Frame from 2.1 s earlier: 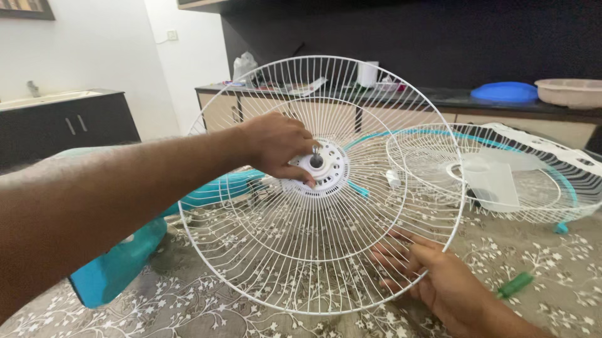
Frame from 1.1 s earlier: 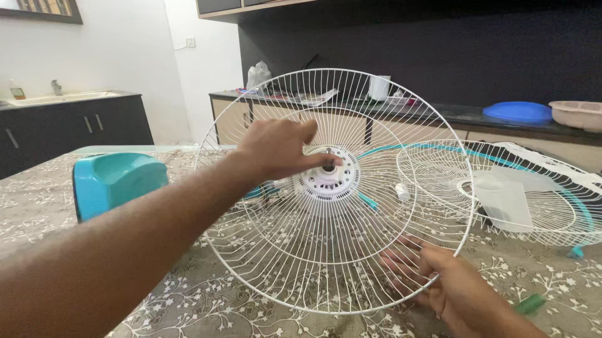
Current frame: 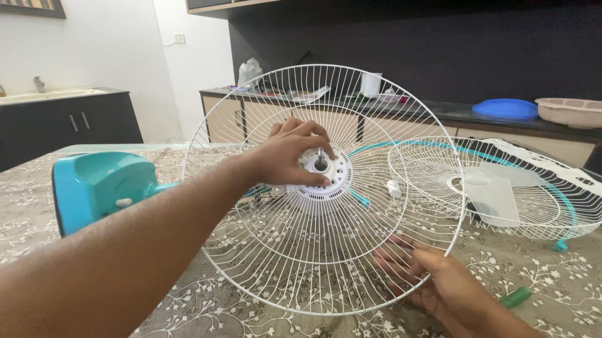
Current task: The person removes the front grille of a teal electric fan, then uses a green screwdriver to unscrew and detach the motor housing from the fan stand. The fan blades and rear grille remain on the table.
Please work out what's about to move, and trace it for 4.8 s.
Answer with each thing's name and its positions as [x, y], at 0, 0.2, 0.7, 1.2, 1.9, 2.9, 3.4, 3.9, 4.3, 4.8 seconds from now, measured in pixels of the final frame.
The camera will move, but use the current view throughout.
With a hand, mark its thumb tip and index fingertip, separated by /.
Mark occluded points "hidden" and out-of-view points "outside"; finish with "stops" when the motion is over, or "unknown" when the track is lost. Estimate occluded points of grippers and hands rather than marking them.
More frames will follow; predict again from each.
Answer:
white plastic grille lock nut: [321, 166] [321, 166] [321, 166] [320, 169] [327, 177] [323, 160] [323, 161] [322, 162] [324, 163] [323, 169]
left hand: [324, 187]/[332, 158] [325, 187]/[329, 156] [333, 179]/[312, 159] [283, 158]/[251, 136] [206, 212]/[232, 224] [208, 192]/[241, 203] [207, 189]/[240, 200] [206, 190]/[240, 201] [206, 193]/[238, 205] [204, 198]/[238, 208]
right hand: [412, 254]/[413, 270] [413, 255]/[412, 267] [414, 263]/[399, 248] [429, 238]/[427, 244] [329, 192]/[352, 168] [314, 178]/[318, 154] [333, 178]/[306, 166] [304, 185]/[331, 159] [320, 184]/[310, 164] [321, 198]/[312, 163]

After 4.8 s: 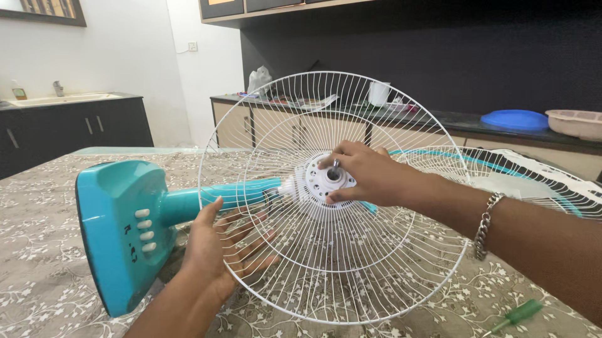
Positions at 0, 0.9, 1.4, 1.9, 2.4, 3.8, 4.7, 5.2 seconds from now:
left hand: [219, 200]/[250, 211] [219, 197]/[248, 210] [218, 195]/[248, 208] [220, 194]/[252, 207] [218, 192]/[250, 206] [212, 190]/[251, 209] [206, 188]/[251, 205] [204, 188]/[250, 208]
right hand: [330, 204]/[323, 170] [318, 200]/[333, 163] [347, 193]/[312, 176] [345, 192]/[322, 171] [338, 188]/[323, 156] [340, 192]/[320, 174] [316, 184]/[337, 161] [334, 197]/[329, 158]

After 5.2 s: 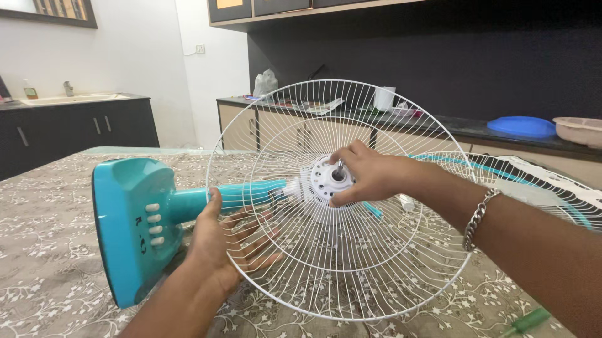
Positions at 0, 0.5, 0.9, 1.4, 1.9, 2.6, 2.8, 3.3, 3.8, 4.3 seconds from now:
right hand: [339, 201]/[334, 162] [317, 189]/[344, 165] [352, 197]/[324, 179] [316, 187]/[349, 172] [350, 198]/[321, 180] [336, 196]/[337, 168] [352, 198]/[322, 180] [326, 193]/[344, 166] [347, 196]/[324, 168] [331, 198]/[335, 167]

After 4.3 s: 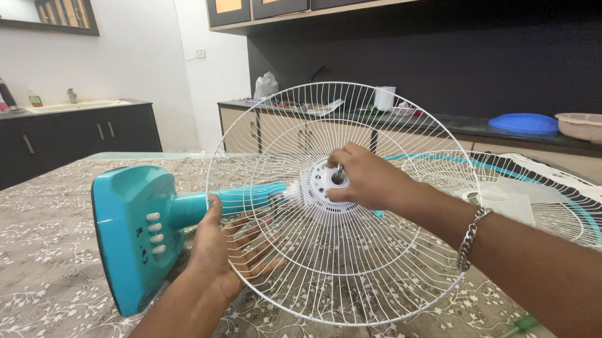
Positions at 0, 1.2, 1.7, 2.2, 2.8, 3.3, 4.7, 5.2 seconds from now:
white wire rear fan grille: [339, 195] [339, 199] [339, 199] [340, 199] [341, 206] [337, 198] [337, 198] [341, 210]
white plastic grille lock nut: [338, 179] [338, 182] [338, 183] [338, 183] [339, 193] [335, 180] [332, 178] [337, 192]
left hand: [210, 198]/[253, 217] [210, 198]/[254, 215] [210, 198]/[246, 214] [214, 172]/[191, 159] [343, 217]/[342, 159] [355, 192]/[338, 152] [353, 195]/[337, 171] [350, 220]/[342, 182]
right hand: [330, 199]/[333, 168] [353, 188]/[325, 169] [392, 161]/[417, 132] [435, 254]/[415, 258] [457, 248]/[430, 245] [427, 247]/[419, 248] [445, 264]/[434, 235] [455, 243]/[432, 249]

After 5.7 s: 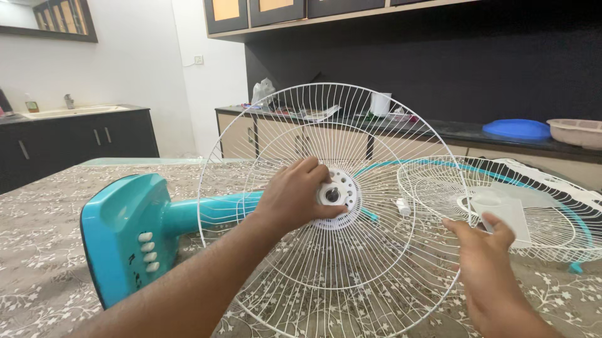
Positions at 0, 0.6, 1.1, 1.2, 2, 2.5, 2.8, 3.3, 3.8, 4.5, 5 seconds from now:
white plastic grille lock nut: [331, 194] [329, 196] [325, 183] [325, 180] [322, 182] [325, 183] [327, 184] [326, 183] [324, 181] [324, 176] [364, 145]
left hand: [346, 215]/[326, 185] [334, 222]/[335, 185] [341, 197]/[316, 169] [343, 191]/[316, 164] [340, 199]/[311, 165] [334, 211]/[306, 139] [333, 209]/[310, 148] [325, 207]/[300, 153] [333, 205]/[319, 162] [338, 203]/[321, 171] [334, 197]/[332, 187]
right hand: [449, 225]/[487, 220] [337, 201]/[336, 193] [329, 174]/[326, 168] [329, 170]/[323, 164] [329, 174]/[323, 169] [327, 175]/[324, 171] [328, 178]/[326, 173] [326, 177]/[325, 174] [323, 175]/[324, 171] [326, 179]/[337, 167] [377, 143]/[370, 141]

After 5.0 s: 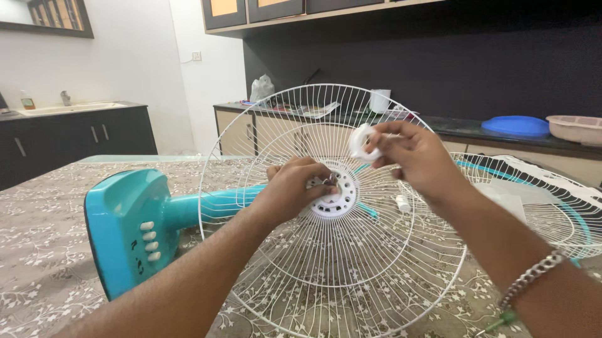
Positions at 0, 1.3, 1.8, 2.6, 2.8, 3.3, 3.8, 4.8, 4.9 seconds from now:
white wire rear fan grille: [332, 202] [330, 194] [334, 200] [336, 189] [339, 178] [469, 138] [484, 184] stops
white plastic grille lock nut: [365, 143] [466, 223] stops
left hand: [335, 194]/[332, 185] [331, 180]/[329, 166] [336, 188]/[329, 146] [333, 175]/[325, 137] [326, 130]/[319, 106] [266, 150]/[257, 144] [268, 194]/[258, 204] [313, 259]/[316, 207] [313, 256]/[316, 205]
right hand: [378, 140]/[371, 138] [442, 224]/[414, 230] [487, 215]/[450, 223] [503, 205]/[464, 216] [499, 198]/[464, 205] [572, 190]/[548, 196] [574, 210]/[554, 224] [339, 269]/[333, 255] [339, 264]/[333, 251]

